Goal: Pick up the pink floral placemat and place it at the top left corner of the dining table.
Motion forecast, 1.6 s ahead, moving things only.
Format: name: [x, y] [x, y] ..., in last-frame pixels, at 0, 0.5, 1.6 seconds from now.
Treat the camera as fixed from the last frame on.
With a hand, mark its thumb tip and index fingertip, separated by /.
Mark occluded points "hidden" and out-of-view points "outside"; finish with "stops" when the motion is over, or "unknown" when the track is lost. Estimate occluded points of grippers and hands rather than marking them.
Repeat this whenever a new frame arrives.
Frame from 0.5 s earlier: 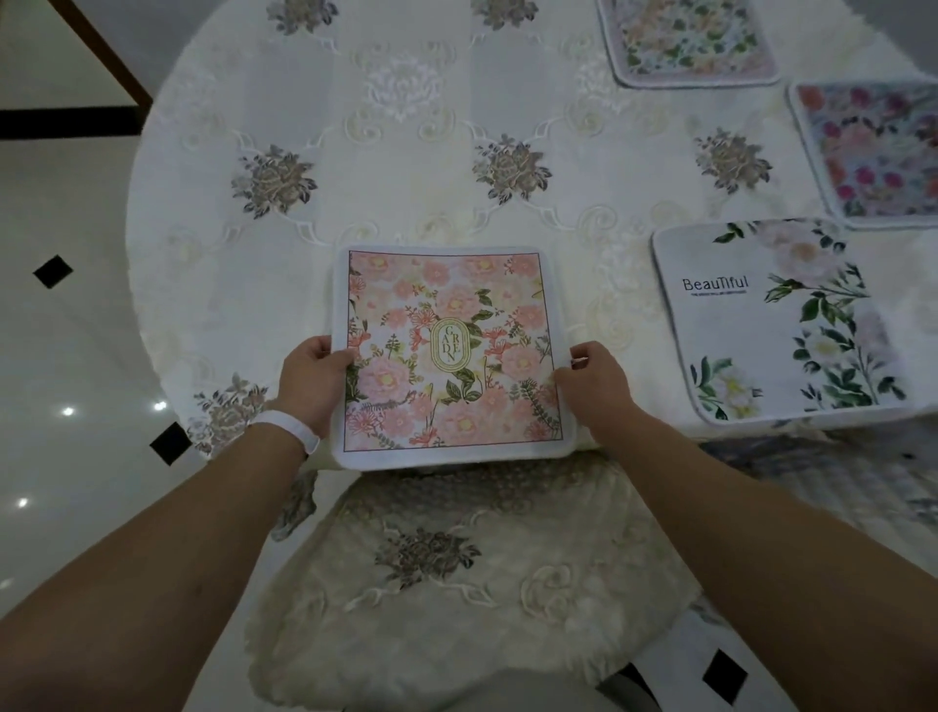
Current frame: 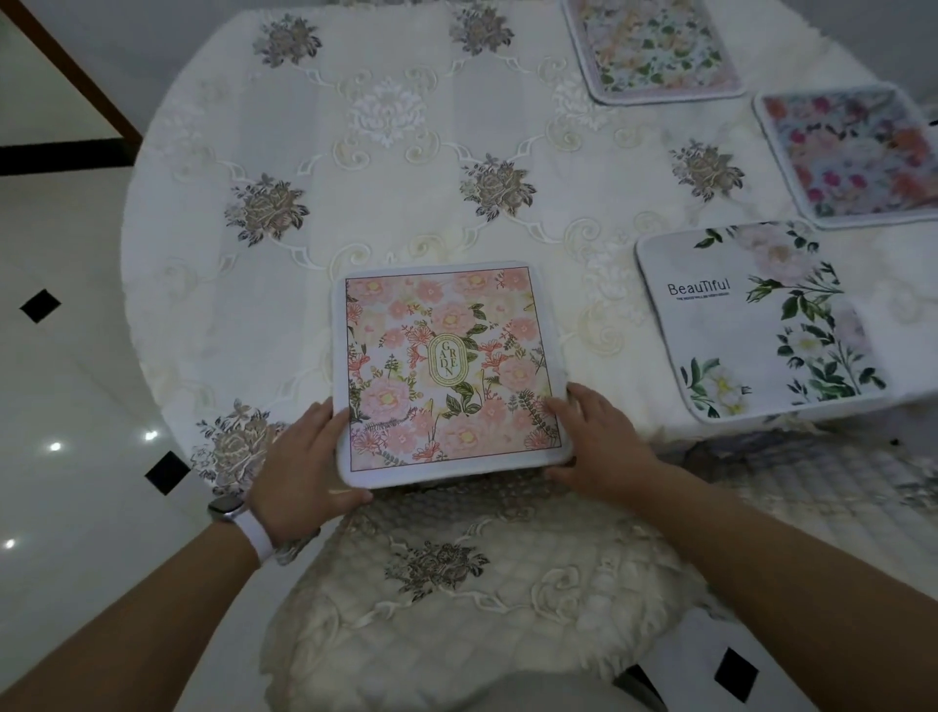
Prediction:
pink floral placemat: [448, 370] [447, 365] [434, 422]
left hand: [372, 501]/[341, 417] [376, 487]/[348, 410] [404, 481]/[395, 421]
right hand: [544, 474]/[547, 398] [545, 458]/[548, 390] [585, 461]/[596, 413]

